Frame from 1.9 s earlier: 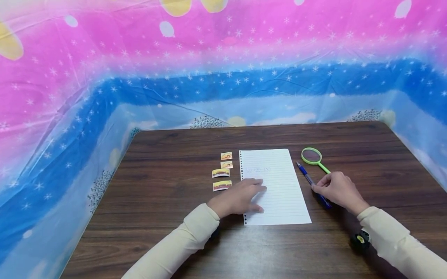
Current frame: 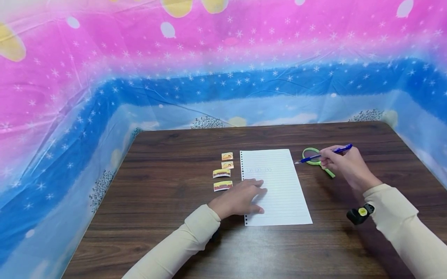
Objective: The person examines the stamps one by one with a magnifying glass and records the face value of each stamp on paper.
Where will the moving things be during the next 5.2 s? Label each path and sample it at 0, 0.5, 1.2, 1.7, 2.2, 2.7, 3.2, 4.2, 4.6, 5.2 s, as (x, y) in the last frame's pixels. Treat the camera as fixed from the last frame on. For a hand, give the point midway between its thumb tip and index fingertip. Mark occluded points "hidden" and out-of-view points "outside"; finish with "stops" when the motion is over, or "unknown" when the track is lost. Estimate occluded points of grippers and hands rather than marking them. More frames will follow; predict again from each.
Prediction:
blue ballpoint pen: (323, 155) (321, 153) (314, 150) (306, 152) (301, 155) stops
right hand: (312, 153) (304, 153) (292, 152) (284, 156) (279, 161) stops

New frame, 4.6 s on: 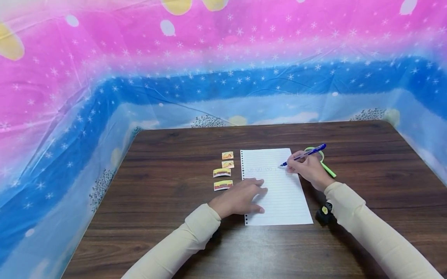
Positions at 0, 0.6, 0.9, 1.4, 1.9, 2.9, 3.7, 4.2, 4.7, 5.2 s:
blue ballpoint pen: (303, 157) (303, 157) (303, 156) (304, 156) (304, 157) (305, 155) (304, 156) (308, 153) (311, 158) (313, 163)
left hand: (260, 197) (260, 197) (259, 197) (260, 198) (259, 197) (259, 197) (260, 197) (258, 186) (240, 162) (227, 152)
right hand: (281, 160) (281, 162) (281, 163) (283, 161) (282, 161) (283, 160) (283, 160) (284, 156) (291, 157) (296, 160)

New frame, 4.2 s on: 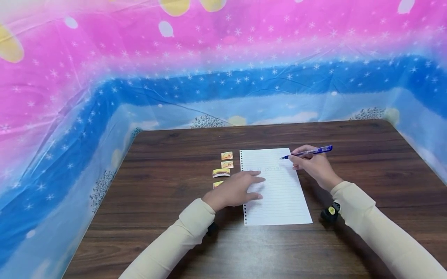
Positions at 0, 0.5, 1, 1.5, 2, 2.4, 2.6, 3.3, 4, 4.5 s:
blue ballpoint pen: (307, 153) (310, 157) (312, 162) (316, 165) (319, 168) (320, 170) (320, 171) (315, 186) stops
left hand: (257, 186) (239, 162) (226, 153) (220, 152) stops
right hand: (283, 156) (290, 157) (295, 160) (302, 162) (307, 165) (311, 168) (312, 170) (307, 185) (313, 174) (319, 170)

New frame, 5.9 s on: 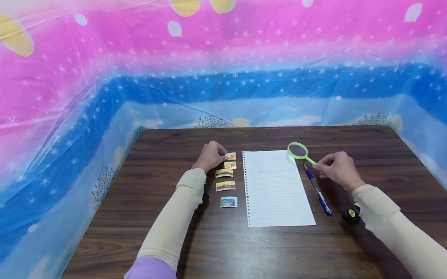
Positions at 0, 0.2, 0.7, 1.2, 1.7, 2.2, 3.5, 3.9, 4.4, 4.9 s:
green magnifying glass: (302, 153) (289, 153) (262, 152) (244, 152) (238, 154) (239, 154) (306, 147) (316, 153) (319, 158) (319, 159)
right hand: (307, 165) (296, 163) (270, 161) (252, 160) (246, 161) (247, 160) (312, 157) (322, 163) (324, 167) (323, 170)

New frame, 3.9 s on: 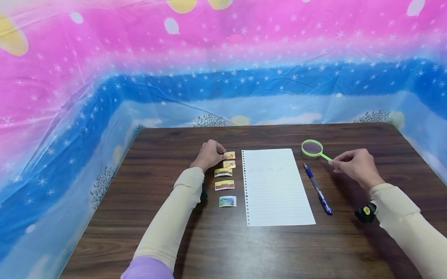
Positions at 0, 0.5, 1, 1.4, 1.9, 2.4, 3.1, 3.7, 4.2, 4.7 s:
blue ballpoint pen: (318, 189) (318, 189) (318, 189) (318, 189) (318, 189) (318, 189) (317, 189) (322, 185) (321, 171) (320, 164)
left hand: (222, 154) (222, 154) (223, 153) (222, 150) (234, 156) (247, 173) (263, 196) (262, 199) (262, 199) unknown
right hand: (322, 162) (324, 166) (324, 169) (327, 166) (319, 168) (310, 178) (306, 186) (311, 184) (312, 172) (315, 164)

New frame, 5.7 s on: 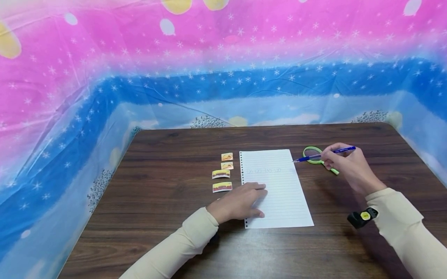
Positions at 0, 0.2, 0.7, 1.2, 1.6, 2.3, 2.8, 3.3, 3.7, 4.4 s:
blue ballpoint pen: (325, 154) (322, 153) (318, 152) (313, 156) stops
right hand: (311, 153) (307, 152) (296, 153) (287, 160) (288, 162) stops

